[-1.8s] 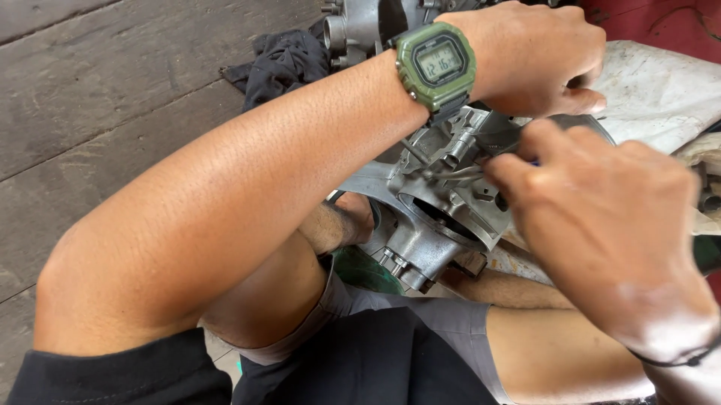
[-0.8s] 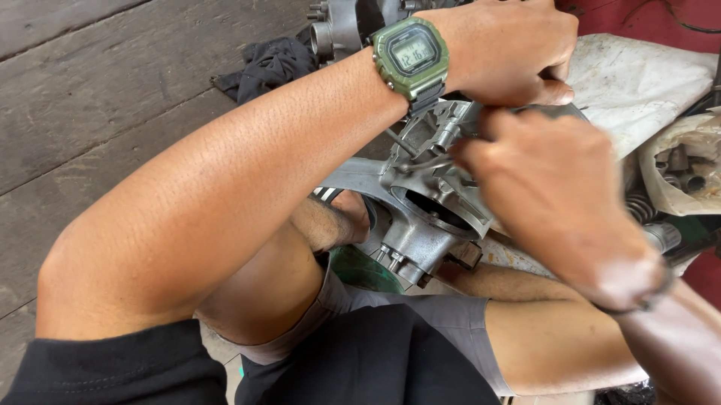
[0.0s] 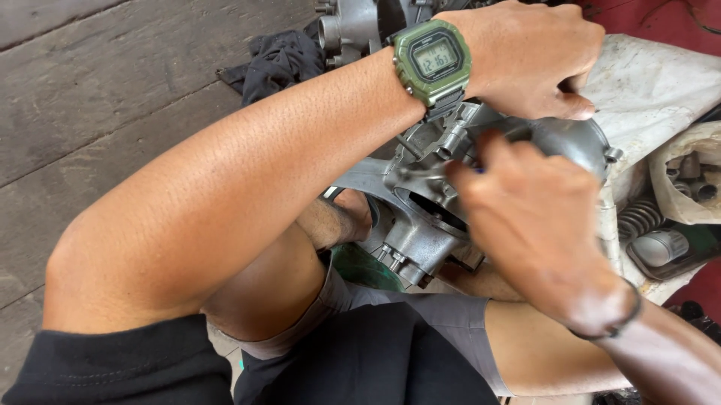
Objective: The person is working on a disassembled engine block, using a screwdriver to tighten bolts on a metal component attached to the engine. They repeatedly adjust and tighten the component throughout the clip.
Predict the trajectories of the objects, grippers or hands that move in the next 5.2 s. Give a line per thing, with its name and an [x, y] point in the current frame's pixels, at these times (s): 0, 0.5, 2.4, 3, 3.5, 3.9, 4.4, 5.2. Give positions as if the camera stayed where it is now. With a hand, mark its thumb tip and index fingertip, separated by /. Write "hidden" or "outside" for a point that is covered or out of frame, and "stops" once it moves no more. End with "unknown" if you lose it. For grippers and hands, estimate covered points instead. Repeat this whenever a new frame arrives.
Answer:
silver engine crankcase: [442, 180] [448, 175] [454, 176] [470, 183] [510, 179] [523, 171] [537, 174] [543, 174]
small blue-handled wire brush: [475, 166] [480, 150] [514, 161] [540, 171] [552, 198] [545, 221] [541, 234] [515, 232]
left hand: [584, 112]/[537, 95] [583, 108]/[535, 96] [596, 105]/[548, 89] [595, 100]/[540, 104] [661, 107]/[594, 118] [627, 116]/[560, 123] [624, 120]/[556, 122] [626, 123]/[549, 122]
right hand: [467, 174]/[463, 178] [487, 160]/[494, 180] [496, 171]/[487, 183] [549, 176]/[551, 168] [553, 203]/[540, 182] [560, 257]/[557, 224] [526, 248]/[527, 225] [545, 270]/[497, 218]

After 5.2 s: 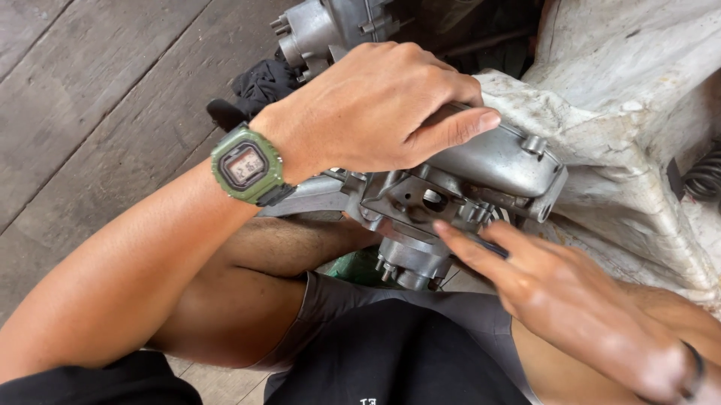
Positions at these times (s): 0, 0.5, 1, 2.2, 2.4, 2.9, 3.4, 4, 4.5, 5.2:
small blue-handled wire brush: [473, 237] [477, 219] [475, 216] [452, 230] [454, 222] [451, 232] [466, 224] [457, 245] [454, 245] [487, 236]
left hand: [496, 121]/[435, 128] [490, 119]/[447, 121] [490, 120]/[451, 118] [490, 123]/[444, 120] [488, 122]/[443, 119] [489, 125]/[443, 117] [491, 126]/[457, 117] [486, 124]/[457, 110] [488, 123]/[458, 109] [489, 125]/[467, 108]
right hand: [522, 274]/[442, 228] [489, 243]/[451, 204] [502, 242]/[446, 202] [488, 264]/[427, 209] [487, 254]/[429, 200] [488, 267]/[427, 213] [493, 246]/[439, 203] [485, 272]/[429, 226] [485, 272]/[425, 228] [502, 258]/[462, 220]

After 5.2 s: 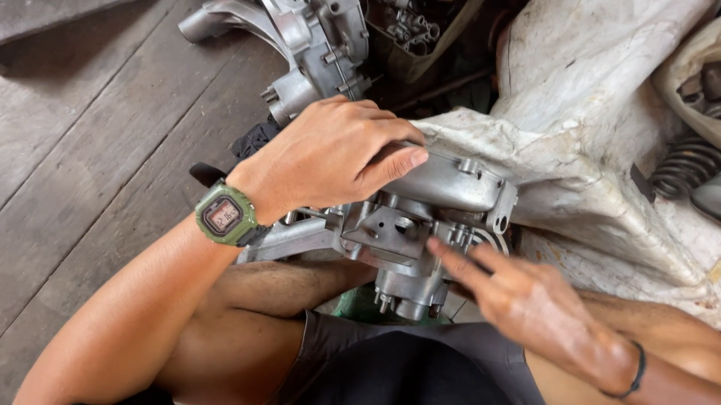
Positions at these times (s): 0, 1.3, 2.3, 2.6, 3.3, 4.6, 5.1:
small blue-handled wire brush: [462, 255] [459, 271] [466, 276] [524, 268] [474, 248] [481, 230] [463, 226]
left hand: [425, 157]/[416, 146] [420, 153]/[413, 144] [421, 155]/[413, 146] [423, 157]/[416, 148] [422, 153]/[414, 148] [424, 148]/[399, 153] [422, 148]/[385, 158]
right hand: [481, 275]/[435, 243] [489, 294]/[433, 259] [485, 300]/[439, 263] [557, 311]/[498, 257] [490, 279]/[450, 234] [530, 234]/[459, 224] [471, 231]/[450, 224]

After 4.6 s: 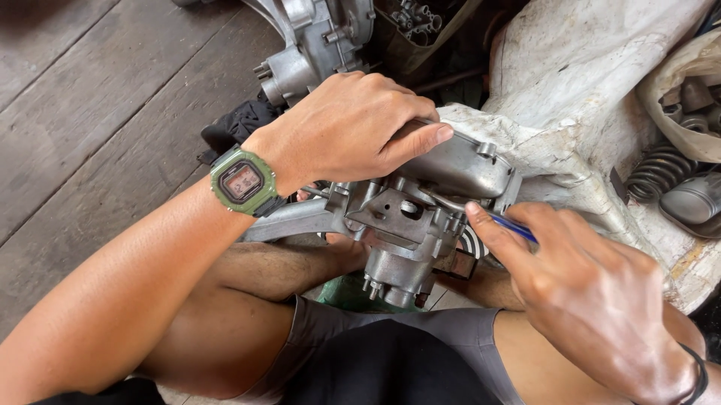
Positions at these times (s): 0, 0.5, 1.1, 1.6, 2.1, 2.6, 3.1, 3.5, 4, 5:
small blue-handled wire brush: [493, 218] [475, 214] [485, 214] [506, 219] [514, 215] [518, 214] [522, 216] [536, 217] [581, 186] [557, 170]
left hand: [448, 132]/[414, 139] [446, 132]/[401, 142] [447, 132]/[403, 142] [445, 130]/[406, 138] [446, 130]/[414, 135] [444, 132]/[417, 136] [444, 132]/[414, 137] [446, 132]/[420, 134] [421, 167]/[414, 98] [414, 191]/[417, 94]
right hand: [541, 224]/[473, 211] [483, 219]/[461, 212] [489, 215]/[467, 214] [551, 229]/[487, 215] [557, 222]/[498, 218] [527, 207]/[510, 225] [587, 211]/[499, 212] [586, 244]/[516, 217] [624, 196]/[562, 176] [568, 182]/[542, 157]

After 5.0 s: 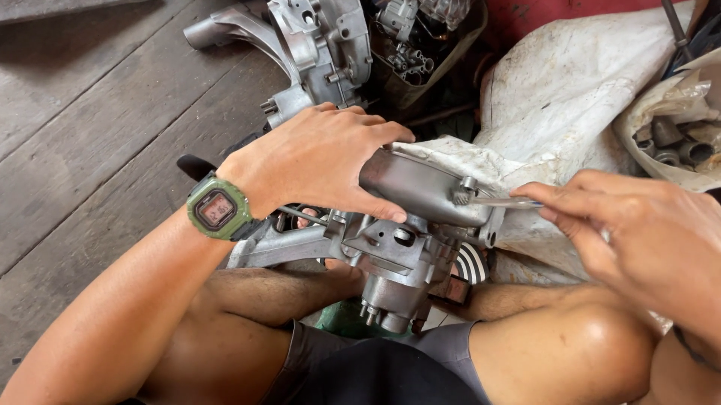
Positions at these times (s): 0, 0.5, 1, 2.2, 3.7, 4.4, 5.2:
silver engine crankcase: [394, 231] [410, 237] stops
small blue-handled wire brush: [534, 204] [504, 202] [524, 197] [543, 191] [526, 199] [538, 201] [524, 204]
left hand: [405, 221]/[408, 135] [443, 223]/[440, 157] [436, 223]/[431, 163] [432, 223]/[430, 163] [429, 229]/[426, 164] stops
right hand: [544, 214]/[520, 192] [511, 167]/[529, 190] [532, 156]/[552, 187] [543, 144]/[571, 182] [519, 163]/[551, 191] [533, 168]/[571, 194] [510, 162]/[556, 199]

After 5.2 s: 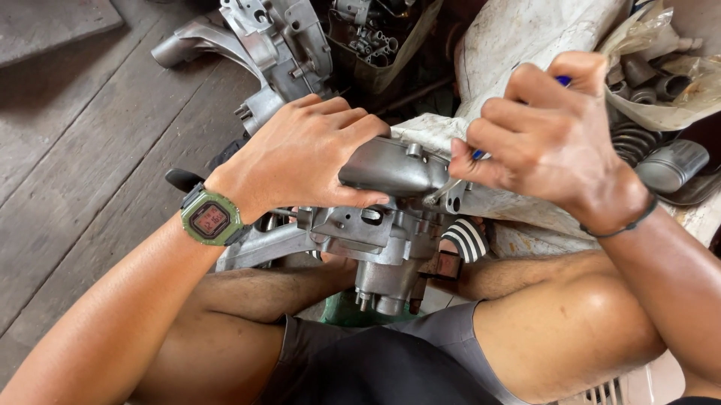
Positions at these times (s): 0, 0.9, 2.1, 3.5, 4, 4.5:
small blue-handled wire brush: [473, 161] [462, 148] [512, 165] [500, 137] [484, 156] [503, 147]
left hand: [387, 203]/[376, 136] [387, 204]/[379, 134] [387, 203]/[378, 138] [387, 183]/[371, 124] stops
right hand: [453, 119]/[504, 150] [449, 100]/[492, 144] [498, 192]/[492, 159] [453, 163]/[512, 127] [434, 188]/[476, 154] [440, 174]/[495, 149]

